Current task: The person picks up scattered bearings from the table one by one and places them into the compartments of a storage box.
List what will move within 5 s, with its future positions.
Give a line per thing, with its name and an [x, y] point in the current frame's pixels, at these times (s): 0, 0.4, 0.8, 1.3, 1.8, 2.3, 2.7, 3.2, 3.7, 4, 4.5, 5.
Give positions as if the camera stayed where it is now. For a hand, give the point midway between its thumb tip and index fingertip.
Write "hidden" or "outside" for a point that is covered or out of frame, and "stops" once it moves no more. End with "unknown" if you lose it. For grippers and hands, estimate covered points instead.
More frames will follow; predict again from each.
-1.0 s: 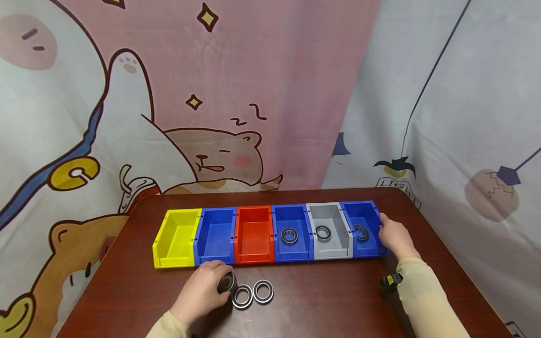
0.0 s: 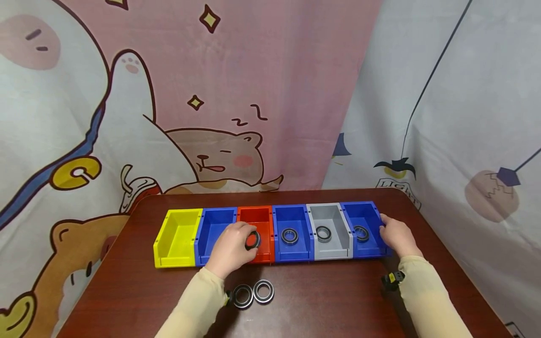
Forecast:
metal ring bearing: [242, 297] [242, 297] [242, 297] [242, 297] [242, 297] [242, 297] [242, 297] [242, 297] [243, 297] [244, 297] [243, 297] [236, 285]
left hand: [259, 241] [261, 234] [262, 240] [263, 243] [264, 241] [263, 241] [256, 257] [250, 286] [251, 301] [248, 301] [247, 301] [240, 287]

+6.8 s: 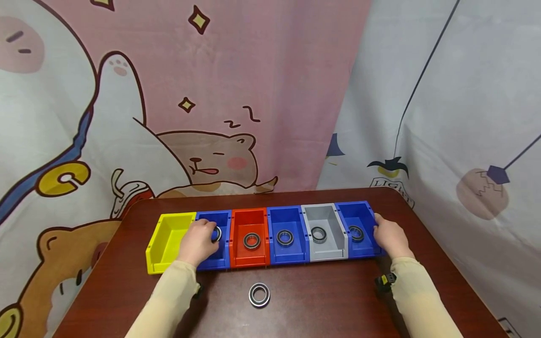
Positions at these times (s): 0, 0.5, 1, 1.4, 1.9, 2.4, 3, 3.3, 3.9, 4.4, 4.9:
left hand: [219, 235] [220, 243] [222, 246] [223, 245] [223, 238] [224, 240] [249, 268] [261, 284] [269, 299] [269, 300] [267, 303]

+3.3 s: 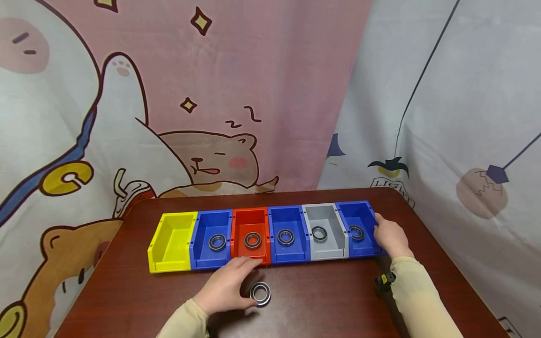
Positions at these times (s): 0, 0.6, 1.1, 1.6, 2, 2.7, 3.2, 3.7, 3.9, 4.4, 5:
metal ring bearing: [260, 294] [260, 294] [261, 296] [262, 296] [251, 290] [206, 259] [183, 241] [171, 239] [170, 239] [169, 238] [175, 235]
left hand: [262, 283] [270, 297] [270, 299] [268, 302] [258, 292] [216, 260] [191, 241] [178, 238] [176, 238] [175, 237] [181, 235]

